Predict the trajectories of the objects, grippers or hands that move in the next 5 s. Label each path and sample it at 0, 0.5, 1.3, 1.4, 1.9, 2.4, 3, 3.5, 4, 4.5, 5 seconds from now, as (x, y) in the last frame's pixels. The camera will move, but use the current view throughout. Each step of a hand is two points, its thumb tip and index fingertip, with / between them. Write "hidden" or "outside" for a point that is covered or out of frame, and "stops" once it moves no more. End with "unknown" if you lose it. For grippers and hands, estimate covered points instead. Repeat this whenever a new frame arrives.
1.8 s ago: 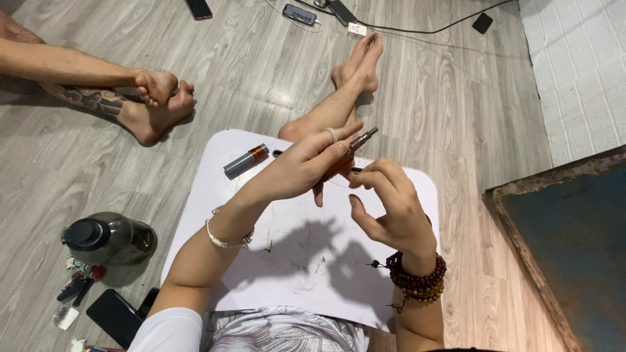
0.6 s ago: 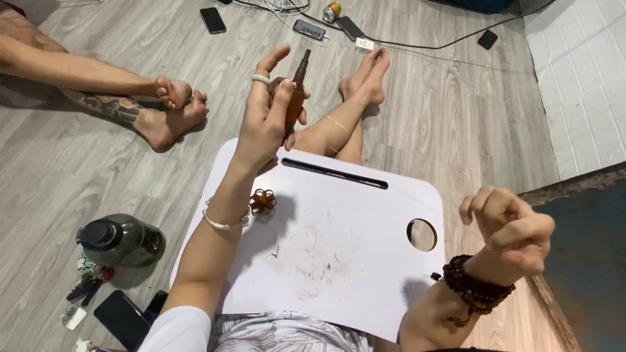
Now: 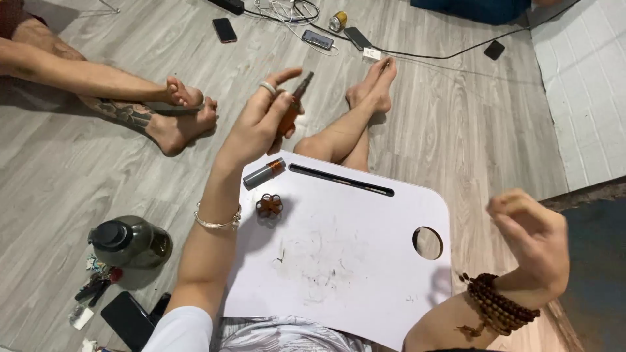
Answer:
orange spool tool with metal shaft: (291, 110) (366, 159) (370, 162) (368, 164) (341, 154) (326, 148) (309, 136) (312, 148) (273, 127) (353, 168) (357, 170)
thin wire strand: hidden hidden hidden hidden (395, 158) (395, 155) (391, 157) (397, 179) (382, 193) (353, 220) (343, 223)
left hand: (286, 97)/(300, 70) (363, 158)/(380, 122) (368, 164)/(385, 125) (364, 164)/(382, 127) (340, 156)/(353, 111) (327, 144)/(339, 101) (307, 127)/(319, 86) (311, 138)/(328, 98) (272, 116)/(281, 68) (355, 169)/(377, 128) (360, 171)/(378, 137)
right hand: (494, 222)/(494, 221) (357, 187)/(365, 164) (381, 166)/(383, 172) (390, 164)/(391, 167) (440, 152)/(444, 154) (448, 155)/(450, 156) (482, 169)/(481, 169) (489, 203)/(485, 204) (581, 201)/(574, 200) (368, 198)/(374, 175) (360, 191)/(363, 187)

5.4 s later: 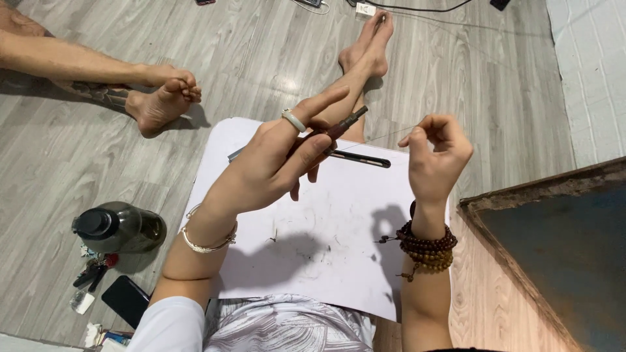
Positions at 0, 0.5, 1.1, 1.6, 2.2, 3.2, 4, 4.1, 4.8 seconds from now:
orange spool tool with metal shaft: (325, 138) (296, 133) (275, 136) (247, 124) (220, 102) (294, 124) (318, 130) (317, 130) (326, 147)
thin wire strand: (374, 139) (377, 129) (372, 139) (363, 144) (368, 140) hidden (340, 184) (340, 181) (342, 199)
left hand: (327, 142)/(343, 90) (297, 127)/(309, 74) (272, 125)/(281, 66) (236, 103)/(236, 47) (204, 77)/(190, 20) (292, 106)/(300, 55) (314, 112)/(335, 72) (313, 113)/(332, 71) (340, 153)/(355, 103)
right hand: (417, 131)/(417, 127) (442, 119)/(443, 119) (460, 134)/(456, 136) (507, 163)/(503, 164) (537, 181)/(533, 184) (530, 157)/(570, 117) (384, 206)/(386, 161) (369, 216)/(377, 174) (416, 149)/(417, 135)

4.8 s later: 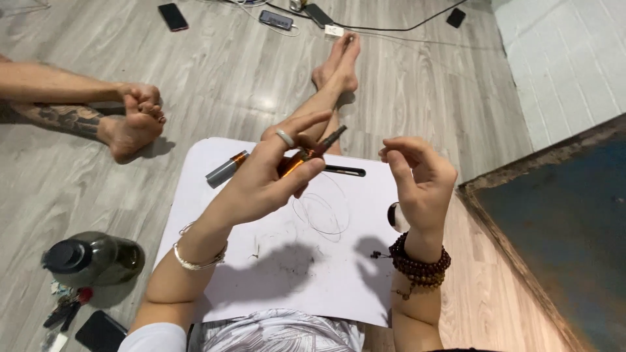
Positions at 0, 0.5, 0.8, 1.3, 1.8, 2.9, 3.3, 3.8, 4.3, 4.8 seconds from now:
orange spool tool with metal shaft: (304, 158) (321, 165) (317, 167) (313, 169) (324, 186) (315, 172) (294, 163) (286, 157) (306, 156) (318, 162)
thin wire strand: (323, 207) (343, 210) (334, 218) (337, 204) (334, 217) (342, 177) (387, 155) (355, 178) (314, 209) hidden
left hand: (318, 163)/(329, 117) (321, 184)/(340, 136) (320, 184)/(334, 147) (314, 180)/(332, 152) (316, 174)/(343, 168) (315, 167)/(336, 154) (293, 159)/(313, 146) (281, 146)/(305, 139) (299, 144)/(324, 128) (301, 153)/(328, 128)
right hand: (389, 156)/(388, 143) (346, 179)/(340, 173) (341, 189)/(340, 182) (347, 181)/(345, 175) (340, 189)/(343, 182) (369, 167)/(369, 173) (473, 143)/(479, 143) (501, 155)/(511, 142) (418, 196)/(423, 198) (335, 205)/(329, 198)

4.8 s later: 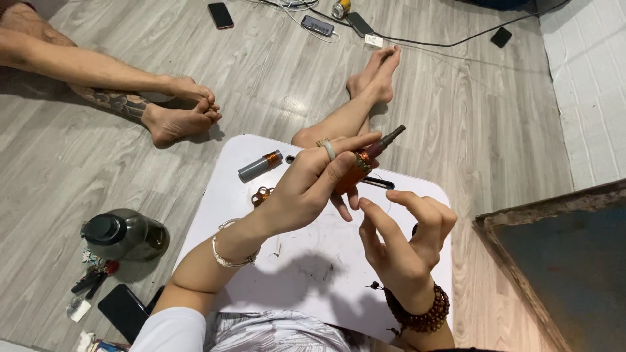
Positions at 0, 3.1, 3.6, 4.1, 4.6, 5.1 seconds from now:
orange spool tool with metal shaft: (359, 164) (343, 158) (351, 159) (354, 157) (361, 168) (365, 184)
thin wire strand: hidden (332, 216) (338, 214) (336, 217) (364, 208) (370, 211)
left hand: (345, 154)/(370, 132) (340, 150)/(365, 130) (348, 150)/(370, 129) (354, 153)/(375, 128) (354, 163)/(380, 143) (361, 171)/(390, 157)
right hand: (367, 209)/(363, 201) (584, 185)/outside (428, 153)/(437, 131) (366, 193)/(362, 176) (385, 178)/(380, 172) (380, 185)/(380, 183)

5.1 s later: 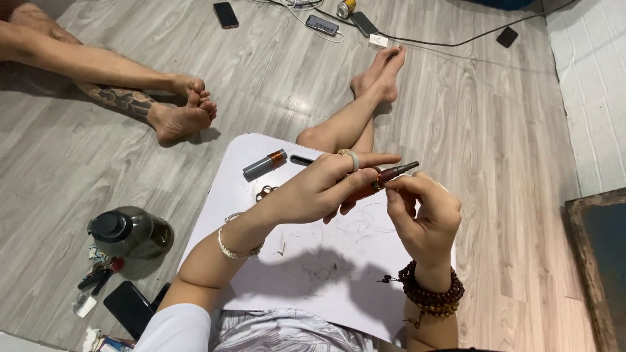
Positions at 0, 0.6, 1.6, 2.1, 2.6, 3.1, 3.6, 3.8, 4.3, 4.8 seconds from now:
orange spool tool with metal shaft: (373, 183) (372, 184) (368, 171) (367, 160) (362, 156) (349, 141) (342, 139) (336, 139) (332, 130) (319, 121)
thin wire strand: (377, 210) (372, 216) hidden hidden (360, 201) (356, 210) (342, 204) (342, 202) (356, 210) (379, 219)
left hand: (369, 170)/(398, 157) (368, 171)/(399, 158) (367, 161)/(392, 150) (362, 154)/(383, 143) (364, 150)/(381, 134) (349, 136)/(379, 105) (341, 129)/(360, 116) (335, 128)/(357, 114) (330, 121)/(349, 107) (315, 108)/(333, 95)
right hand: (387, 184)/(387, 182) (384, 186)/(386, 184) (356, 190)/(355, 194) (356, 202)/(360, 188) (369, 222)/(370, 218) (363, 263)/(358, 252) (371, 313)/(347, 290) (377, 317)/(341, 225) (387, 339)/(339, 252) (412, 348)/(387, 347)

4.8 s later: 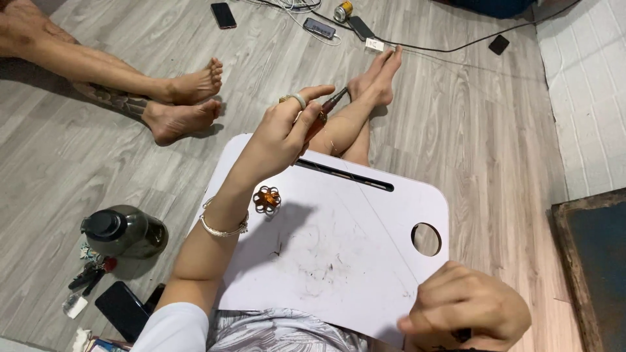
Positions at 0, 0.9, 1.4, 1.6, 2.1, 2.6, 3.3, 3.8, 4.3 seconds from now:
orange spool tool with metal shaft: (318, 118) (314, 120) (321, 144) (311, 119) (307, 129) (294, 112) (342, 139) (332, 148) (299, 115)
thin wire strand: (377, 215) (408, 210) (430, 208) (426, 194) (420, 194) hidden hidden hidden hidden
left hand: (314, 105)/(332, 93) (313, 104)/(335, 92) (324, 125)/(349, 116) (309, 106)/(331, 93) (311, 113)/(329, 108) (296, 98)/(312, 95) (346, 135)/(359, 123) (325, 128)/(356, 108) (296, 107)/(308, 72)
right hand: (407, 343)/(383, 343) (572, 342)/outside (605, 308)/(604, 317) (613, 322)/(594, 323) (601, 309)/(585, 322) (583, 289)/(541, 287) (353, 184)/(345, 175) (371, 192)/(369, 184) (457, 157)/(456, 140)

